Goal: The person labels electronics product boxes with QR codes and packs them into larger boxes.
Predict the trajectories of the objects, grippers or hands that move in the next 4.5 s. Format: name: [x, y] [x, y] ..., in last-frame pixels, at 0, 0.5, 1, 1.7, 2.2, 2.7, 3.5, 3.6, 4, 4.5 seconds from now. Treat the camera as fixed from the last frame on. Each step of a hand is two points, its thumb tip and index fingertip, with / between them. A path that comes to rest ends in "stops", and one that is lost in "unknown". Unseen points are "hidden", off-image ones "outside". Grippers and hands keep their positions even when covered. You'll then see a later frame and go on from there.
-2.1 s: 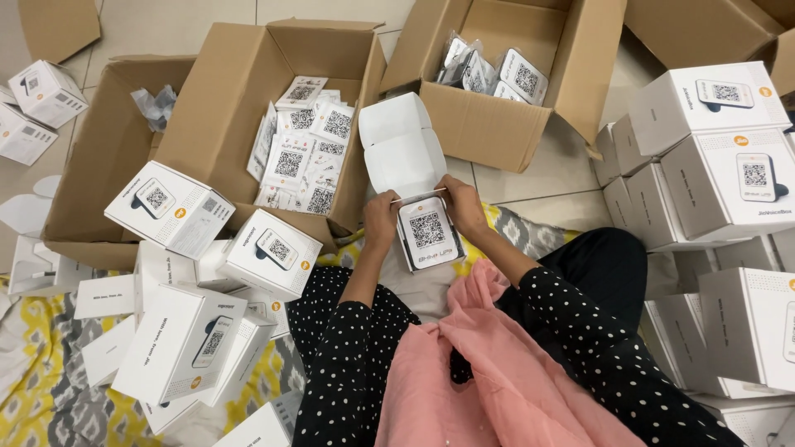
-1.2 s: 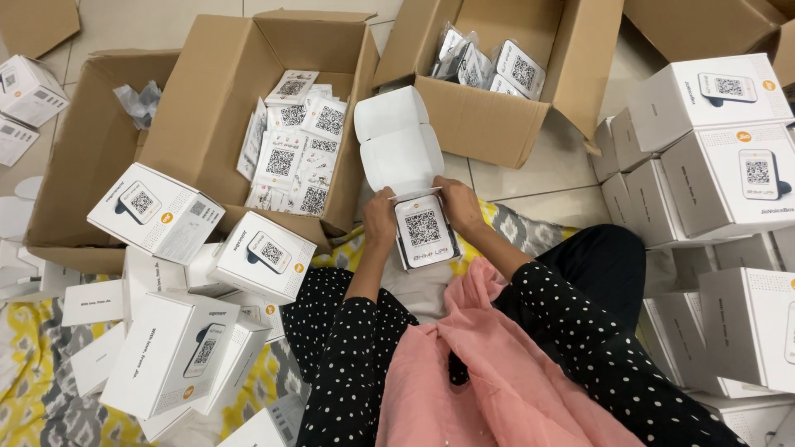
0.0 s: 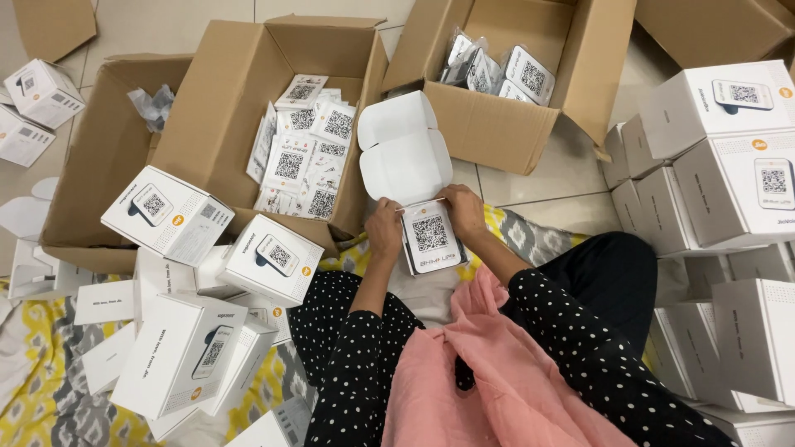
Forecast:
white JioVoiceBox product box: [430, 232] [430, 235] [428, 236] [427, 238] [427, 238] [428, 237] [430, 242] [430, 245] [431, 251] [431, 253]
left hand: [400, 211]/[399, 211] [403, 208]/[399, 208] [368, 209]/[370, 213] [369, 202]/[387, 198] [388, 198]/[401, 195] [389, 206]/[398, 200] [399, 213]/[395, 207] [400, 219]/[392, 211] [404, 231]/[393, 222] [403, 233]/[394, 223]
right hand: [444, 200]/[438, 198] [444, 196]/[444, 195] [468, 182]/[463, 195] [458, 175]/[437, 188] [443, 180]/[428, 188] [442, 186]/[430, 189] [435, 204]/[433, 193] [435, 212]/[436, 196] [436, 229]/[441, 202] [443, 226]/[448, 207]

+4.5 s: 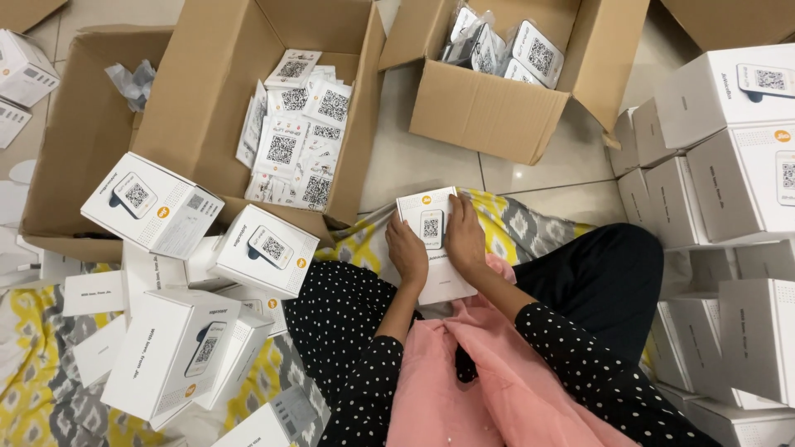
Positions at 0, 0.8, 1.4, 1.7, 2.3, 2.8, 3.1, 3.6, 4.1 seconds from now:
white JioVoiceBox product box: [435, 242] [434, 237] [426, 220] [439, 209] [439, 186] [435, 184] [436, 186] [436, 197] [440, 201]
left hand: [406, 222]/[396, 211] [407, 215]/[400, 206] [407, 214]/[403, 220] [401, 178]/[404, 182] [401, 157]/[418, 160] [411, 181]/[400, 173] [410, 182]/[406, 173] [416, 192]/[412, 185] [416, 192]/[416, 188]
right hand: [449, 216]/[455, 195] [453, 209]/[461, 199] [455, 209]/[458, 204] [447, 163]/[447, 166] [455, 131]/[451, 136] [449, 169]/[448, 152] [451, 176]/[445, 150] [449, 172]/[449, 170] [456, 173]/[453, 171]

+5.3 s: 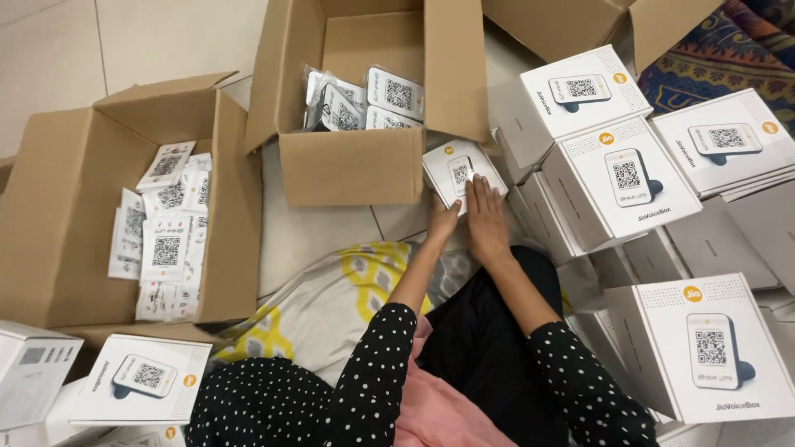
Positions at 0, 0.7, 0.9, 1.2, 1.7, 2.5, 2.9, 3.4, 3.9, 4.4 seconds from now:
white JioVoiceBox product box: [463, 175] [465, 153] [460, 143] [476, 105] [499, 79] [498, 95] stops
white JioVoiceBox product box: [514, 158] [514, 158] [514, 158] [514, 158] [514, 158] [514, 158] [514, 158] [514, 158] [520, 173] [528, 159]
left hand: [460, 200]/[446, 184] [445, 174]/[437, 172] [421, 148]/[414, 144] [397, 148]/[395, 146] [450, 134]/[446, 131] [389, 139]/[395, 128] [221, 176]/[197, 162] [342, 139]/[323, 113] [512, 108]/[508, 125] [512, 87]/[522, 103]
right hand: [465, 212]/[472, 179] [466, 196]/[461, 165] [445, 180]/[450, 151] [440, 142]/[452, 131] [485, 97]/[496, 80] [441, 187]/[450, 169] [298, 196]/[298, 191] [348, 137]/[341, 126] [604, 42]/[627, 77] [598, 45]/[595, 70]

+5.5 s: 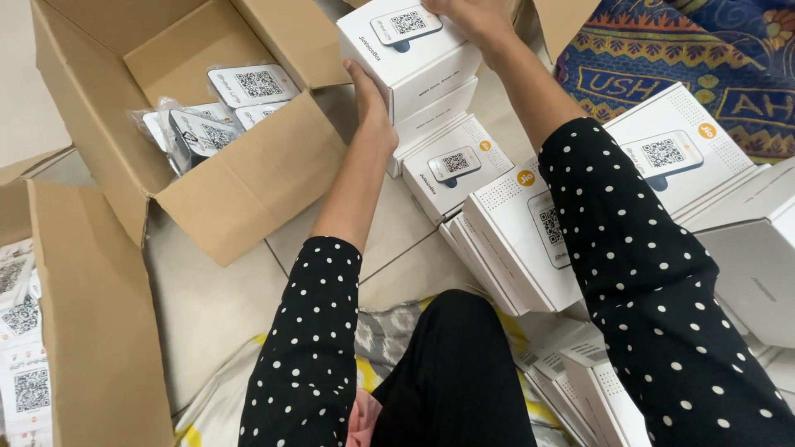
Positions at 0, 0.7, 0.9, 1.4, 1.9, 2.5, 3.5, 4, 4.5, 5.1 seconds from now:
white JioVoiceBox product box: [410, 52] [408, 54] [411, 55] [445, 60] stops
white JioVoiceBox product box: [429, 114] [428, 110] [440, 112] [504, 180] stops
white JioVoiceBox product box: [522, 236] [522, 236] [522, 236] [573, 232] [580, 234] [482, 155] [494, 140] [508, 167] stops
white JioVoiceBox product box: [487, 267] [487, 267] [487, 267] [487, 267] [487, 267] [487, 267] [487, 267] [530, 235] [520, 218] [464, 144]
left hand: [347, 60]/[367, 69] [342, 56]/[360, 72] [357, 86]/[377, 93] [463, 180]/[480, 191] [455, 154]/[465, 160] [423, 152]/[425, 163] [446, 155]/[448, 159] [490, 187]/[472, 190] [495, 197]/[454, 196] [428, 152]/[429, 159]
right hand: [430, 7]/[439, 3] [438, 9]/[459, 23] [443, 18]/[464, 35] [564, 218]/[519, 124] [604, 276]/[496, 160] [511, 92]/[506, 59] [470, 170]/[521, 80] [508, 244]/[482, 125] [551, 283]/[454, 199] [532, 185]/[448, 73]

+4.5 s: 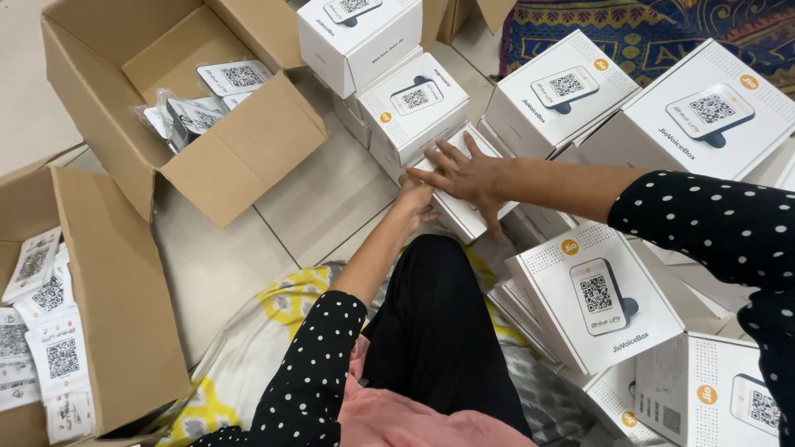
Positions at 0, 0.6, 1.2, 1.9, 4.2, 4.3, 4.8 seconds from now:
white JioVoiceBox product box: [359, 34] [359, 34] [359, 34] [359, 34] [341, 41] [350, 33] [336, 31]
white JioVoiceBox product box: [466, 183] [396, 114] [406, 73] [403, 74] [411, 94] stops
left hand: [446, 169]/[414, 175] [373, 128]/[381, 138] [407, 117]/[385, 128] [366, 58]/[335, 74] [336, 74]/[300, 36] [340, 64]/[298, 8] [341, 58]/[300, 19]
right hand: [498, 237]/[407, 172] [468, 149]/[381, 57] [448, 114]/[479, 78] unknown

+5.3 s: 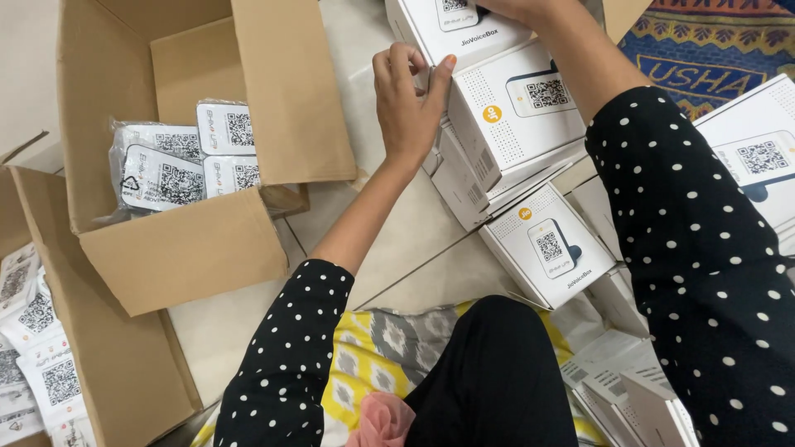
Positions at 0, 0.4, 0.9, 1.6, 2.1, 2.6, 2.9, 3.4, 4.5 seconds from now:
white JioVoiceBox product box: [453, 25] [445, 22] [436, 16] [448, 13] [452, 42] stops
open cardboard carton of bagged QR plates: [184, 155] [184, 155] [184, 155] [184, 155] [210, 141] [219, 169] [214, 168] [151, 193] [140, 358]
bunch of plastic-wrapped QR plates: [160, 173] [160, 173] [160, 173] [160, 173] [160, 173] [160, 173] [186, 190] [150, 210] outside
left hand: [454, 61]/[422, 64] [431, 54]/[420, 57] [442, 52]/[404, 17] [460, 56]/[432, 17] [363, 107]/[329, 67] [204, 193]/[204, 185] [219, 209]/[172, 175] [193, 209]/[144, 179] [187, 434]/[132, 434]
right hand: [443, 5]/[473, 10] [444, 6]/[473, 7] [500, 16]/[549, 6] [497, 11]/[526, 4] [435, 27]/outside [217, 223]/[237, 218] [206, 256]/[245, 240] [217, 260]/[244, 225] outside/[214, 423]

